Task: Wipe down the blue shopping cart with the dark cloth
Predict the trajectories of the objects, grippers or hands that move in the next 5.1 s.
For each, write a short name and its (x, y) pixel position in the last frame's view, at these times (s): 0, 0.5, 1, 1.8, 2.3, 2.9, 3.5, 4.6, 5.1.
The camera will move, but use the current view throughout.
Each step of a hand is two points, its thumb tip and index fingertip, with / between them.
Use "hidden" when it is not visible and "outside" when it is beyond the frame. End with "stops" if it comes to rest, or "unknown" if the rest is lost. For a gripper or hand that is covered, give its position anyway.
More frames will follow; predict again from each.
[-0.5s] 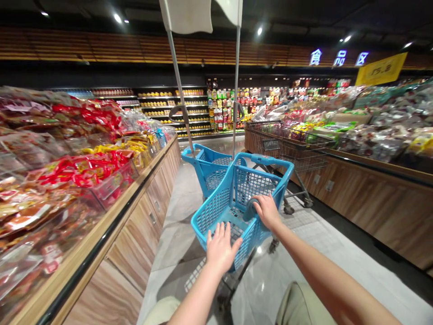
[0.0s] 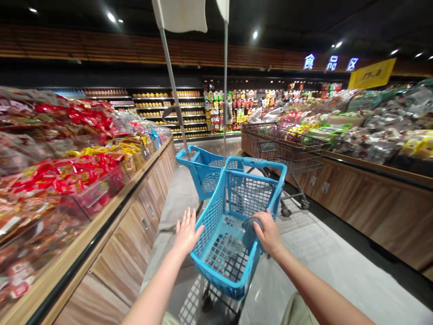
blue shopping cart with flag: (235, 226) (236, 221) (237, 222) (230, 230) (235, 225) (234, 228) (225, 234) (217, 236) (226, 235)
dark cloth: (251, 231) (253, 224) (267, 249) (264, 266) (280, 247) (289, 235) (281, 254) (275, 230) (212, 236)
left hand: (201, 222)/(195, 208) (205, 228)/(198, 215) (214, 233)/(206, 217) (226, 245)/(226, 228) (232, 241)/(227, 227) (233, 243)/(229, 235) (220, 245)/(208, 234) (165, 218)/(156, 202) (182, 228)/(168, 223)
right hand: (255, 222)/(252, 219) (254, 219)/(251, 217) (258, 231)/(254, 228) (263, 279)/(256, 265) (283, 248)/(278, 240) (293, 231)/(288, 224) (278, 252)/(276, 246) (277, 231)/(276, 224) (197, 237)/(194, 225)

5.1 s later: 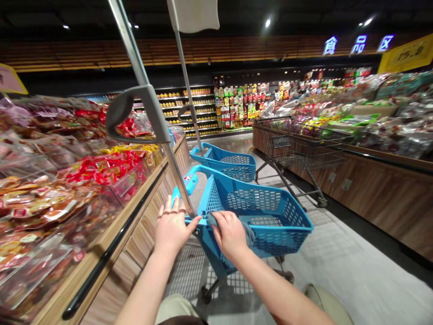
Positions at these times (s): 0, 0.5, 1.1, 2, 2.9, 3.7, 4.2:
blue shopping cart with flag: (240, 226) (236, 223) (245, 214) (243, 206) (245, 206) (249, 200) (244, 202)
dark cloth: (227, 226) (294, 213) (229, 217) (285, 220) (288, 220) (282, 188) (294, 200)
left hand: (200, 217)/(187, 212) (202, 220)/(195, 204) (212, 220)/(210, 201) (229, 226)/(221, 193) (226, 208)/(219, 191) (245, 226)/(242, 202) (250, 232)/(245, 196)
right hand: (213, 226)/(210, 215) (294, 215)/(294, 207) (230, 223)/(227, 212) (293, 211)/(290, 206) (258, 204)/(257, 195) (278, 195)/(276, 190) (285, 186)/(282, 182)

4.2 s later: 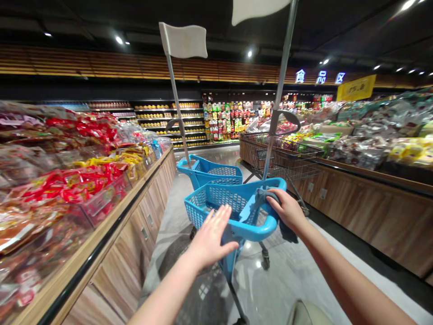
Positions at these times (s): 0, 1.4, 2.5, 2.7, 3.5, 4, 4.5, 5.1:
blue shopping cart with flag: (231, 217) (227, 231) (228, 234) (231, 237) (240, 240) (237, 237) (226, 223) (215, 230)
dark cloth: (277, 212) (240, 239) (227, 259) (237, 268) (258, 273) (262, 253) (268, 242) (265, 242)
left hand: (238, 249)/(232, 211) (201, 258)/(197, 238) (197, 257)/(198, 243) (201, 267)/(202, 250) (214, 243)/(214, 228) (220, 252)/(220, 233) (228, 256)/(228, 227) (195, 232)/(194, 216)
right hand: (269, 199)/(266, 195) (221, 243)/(221, 238) (219, 276)/(216, 266) (239, 261)/(235, 253) (265, 288)/(257, 281) (265, 253)/(259, 248) (267, 244)/(263, 240) (263, 236)/(261, 235)

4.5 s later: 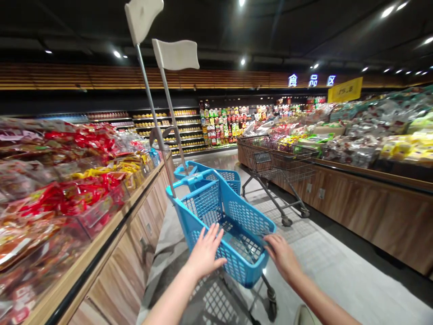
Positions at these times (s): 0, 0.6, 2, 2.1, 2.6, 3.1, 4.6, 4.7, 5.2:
blue shopping cart with flag: (223, 228) (212, 236) (207, 251) (211, 250) (216, 245) (215, 246) (227, 230) (228, 230) (224, 231)
dark cloth: (265, 246) (262, 246) (259, 230) (263, 230) (187, 247) (273, 224) (234, 226) (217, 232) (240, 239)
left hand: (225, 262)/(225, 232) (192, 238)/(191, 222) (151, 241)/(146, 223) (154, 236)/(148, 213) (167, 240)/(169, 225) (170, 234)/(174, 226) (195, 229)/(195, 217) (195, 229)/(195, 217) (226, 259)/(214, 238)
right hand: (264, 247)/(261, 243) (260, 240)/(258, 238) (261, 233)/(261, 228) (262, 229)/(262, 226) (181, 254)/(181, 241) (271, 223)/(271, 221) (235, 231)/(232, 223) (218, 237)/(214, 227) (243, 235)/(238, 227)

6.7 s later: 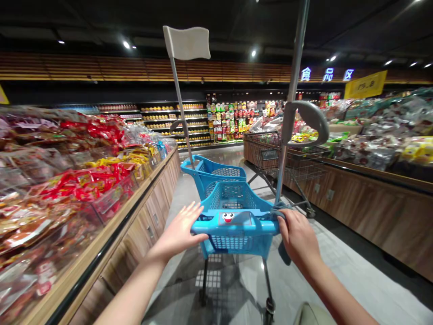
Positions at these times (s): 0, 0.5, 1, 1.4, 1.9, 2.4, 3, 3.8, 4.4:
blue shopping cart with flag: (237, 218) (232, 212) (232, 212) (228, 215) (228, 221) (242, 234) (245, 234) (248, 228) (235, 229)
dark cloth: (283, 230) (257, 220) (286, 205) (260, 212) (274, 214) (306, 206) (258, 242) (273, 224) (273, 214)
left hand: (204, 236)/(201, 207) (225, 257)/(219, 211) (262, 280)/(249, 216) (274, 286)/(248, 215) (224, 239)/(221, 219) (206, 245)/(202, 230) (213, 258)/(209, 245) (236, 271)/(223, 247) (221, 279)/(211, 249)
right hand: (278, 219)/(276, 215) (224, 226)/(219, 221) (279, 190)/(277, 192) (260, 226)/(254, 224) (285, 211)/(279, 212) (301, 204)/(300, 204) (242, 254)/(237, 245) (263, 228)/(263, 224) (267, 213)/(266, 206)

